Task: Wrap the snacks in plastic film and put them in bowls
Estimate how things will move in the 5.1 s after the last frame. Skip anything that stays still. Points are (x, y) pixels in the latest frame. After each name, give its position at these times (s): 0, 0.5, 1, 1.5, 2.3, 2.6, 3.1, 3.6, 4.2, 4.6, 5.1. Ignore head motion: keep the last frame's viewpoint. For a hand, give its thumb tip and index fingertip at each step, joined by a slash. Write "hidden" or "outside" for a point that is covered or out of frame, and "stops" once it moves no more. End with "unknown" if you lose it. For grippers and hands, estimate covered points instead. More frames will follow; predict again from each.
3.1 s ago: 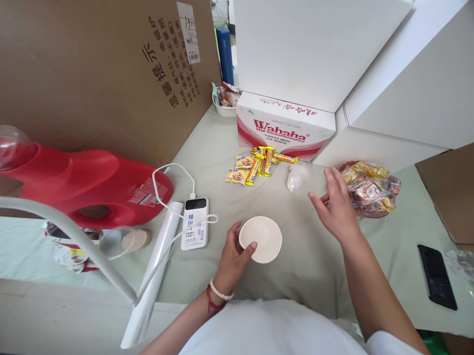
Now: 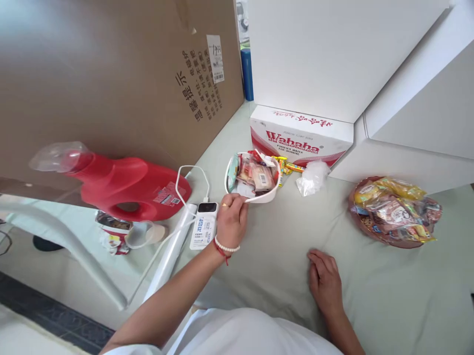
white square bowl: (253, 179) (282, 171) (321, 271) (340, 250) stops
clear plastic film sheet: hidden hidden hidden hidden hidden hidden (304, 239) (277, 247) (282, 262) (273, 252) (284, 263)
pink snack packets: (256, 176) (271, 174) (284, 172) stops
mint green snack packet: (233, 172) (270, 192) (296, 206) stops
left hand: (248, 201)/(250, 203) (273, 188)/(270, 191) unknown
right hand: (314, 265)/(307, 256) (315, 264)/(308, 257) (367, 307)/(367, 269) (348, 242)/(350, 228) (370, 213)/(365, 209) (313, 183)/(316, 189) (306, 249)/(308, 246) (286, 250)/(286, 249) (288, 243)/(289, 242) (282, 252)/(284, 247) (320, 254)/(321, 255)

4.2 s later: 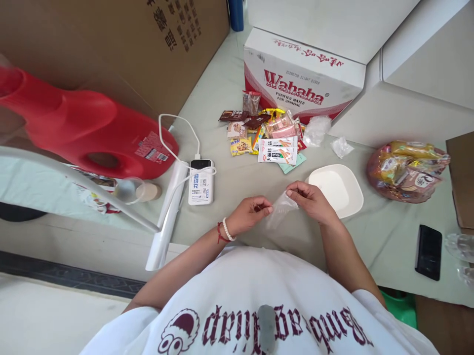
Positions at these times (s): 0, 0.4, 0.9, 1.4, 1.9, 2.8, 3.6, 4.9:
clear plastic film sheet: (281, 208) (271, 202) (281, 211) (280, 192) (283, 191) (274, 206) (266, 214) (279, 209)
left hand: (274, 207)/(272, 208) (266, 198)/(263, 202) (252, 200)/(248, 204) (248, 202)/(247, 193) (261, 224)/(266, 216) (252, 198)/(247, 200) (247, 189)/(246, 196) (251, 207)/(255, 192)
right hand: (288, 191)/(287, 193) (280, 201)/(281, 198) (314, 201)/(314, 203) (326, 177)/(325, 172) (263, 195)/(266, 203) (292, 212)/(292, 219) (289, 195)/(292, 200) (281, 157)/(279, 143)

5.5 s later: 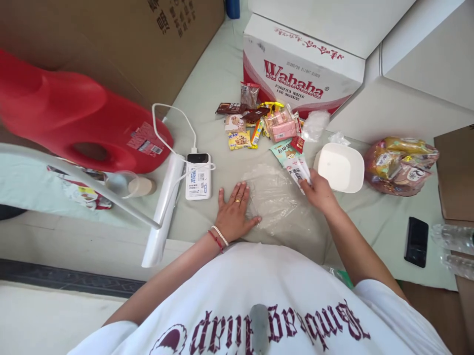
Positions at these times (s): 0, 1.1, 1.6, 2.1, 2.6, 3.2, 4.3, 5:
clear plastic film sheet: (280, 202) (280, 202) (276, 203) (274, 185) (265, 178) (269, 188) (277, 191) (283, 193)
white snack sachets with orange print: (298, 171) (272, 193) (276, 193) (276, 193) (281, 192) (275, 189) (276, 191) (281, 193)
left hand: (260, 215)/(252, 187) (253, 217)/(250, 193) (244, 227)/(251, 220) (242, 179)/(241, 173) (270, 198)/(279, 191) (263, 204)/(275, 200) (270, 193)/(271, 185) (288, 214)/(287, 204)
right hand: (296, 181)/(296, 177) (278, 204)/(274, 185) (299, 232)/(293, 221) (299, 183)/(296, 179) (275, 167)/(267, 158) (284, 203)/(269, 199) (296, 192)/(295, 184) (288, 197)/(280, 193)

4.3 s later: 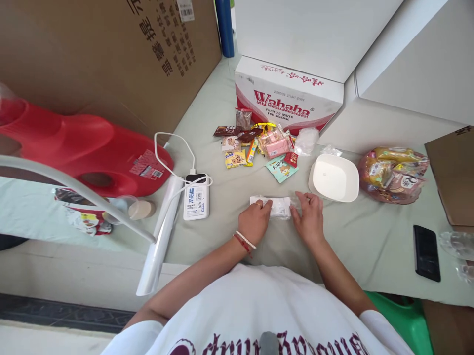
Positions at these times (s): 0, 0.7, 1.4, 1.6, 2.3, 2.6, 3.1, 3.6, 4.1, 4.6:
clear plastic film sheet: (273, 207) (275, 209) (413, 166) (413, 167) (415, 171) stops
clear plastic film sheet: (332, 151) (332, 151) (332, 151) (332, 151) (332, 151) (318, 165) (291, 195) (271, 208) (267, 211) (275, 210)
white snack sachets with orange print: (273, 207) (275, 209) (413, 166) (413, 167) (415, 171) stops
left hand: (268, 209)/(269, 200) (286, 230)/(284, 220) (252, 229)/(248, 222) (252, 231)/(251, 228) (241, 233)/(245, 234) (234, 239)/(238, 240) (274, 212)/(273, 206) (274, 215)/(271, 218) (263, 215)/(257, 220) (251, 211)/(250, 210)
right hand: (293, 207)/(292, 199) (284, 213)/(277, 209) (419, 177)/(415, 175) unknown

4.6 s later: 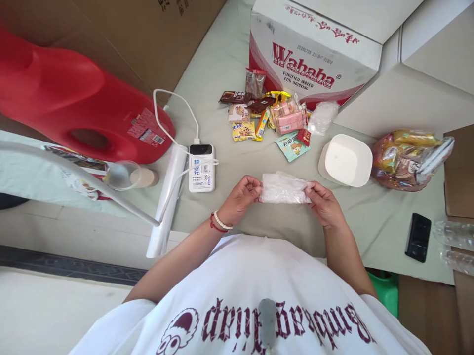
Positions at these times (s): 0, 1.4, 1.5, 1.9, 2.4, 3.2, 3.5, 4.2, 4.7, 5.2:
clear plastic film sheet: (284, 188) (290, 194) (289, 199) (287, 200) (290, 195) (287, 184) (287, 183) (271, 183) (271, 181) (283, 199)
left hand: (262, 186)/(258, 187) (278, 196)/(272, 201) (288, 197)/(282, 208) (291, 189)/(283, 196) (292, 199)/(280, 192) (281, 204)/(278, 208) (280, 199)/(276, 203) (264, 197)/(254, 196) (257, 198)/(258, 201) (248, 199)/(248, 192)
right hand: (306, 189)/(305, 192) (318, 210)/(314, 211) (310, 216)/(306, 217) (314, 229)/(308, 228) (293, 205)/(290, 205) (292, 200)/(291, 195) (283, 211)/(285, 198) (292, 210)/(290, 205) (283, 180)/(285, 175) (311, 189)/(311, 193)

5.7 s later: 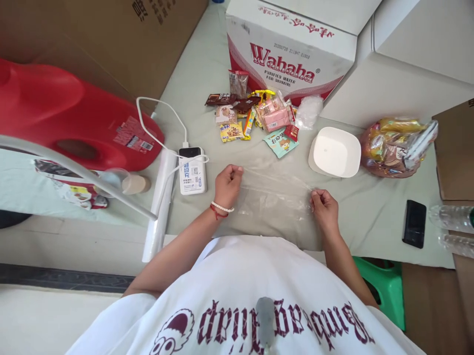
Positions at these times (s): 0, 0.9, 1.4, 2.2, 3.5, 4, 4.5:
clear plastic film sheet: (276, 197) (278, 190) (278, 190) (278, 190) (274, 180) (274, 176) (275, 181)
pink snack packets: (275, 115) (275, 115) (268, 112) (270, 183) stops
left hand: (242, 169)/(243, 176) (252, 198)/(245, 174) (252, 198)/(246, 174) (250, 201)/(243, 178) (241, 178)/(241, 179) (253, 171)/(235, 147) (241, 175)/(241, 172)
right hand: (313, 191)/(312, 195) (288, 143)/(285, 136) (272, 120)/(266, 101) (269, 193)/(266, 173) (307, 182)/(303, 185) (268, 154)/(265, 146) (276, 194)/(264, 191)

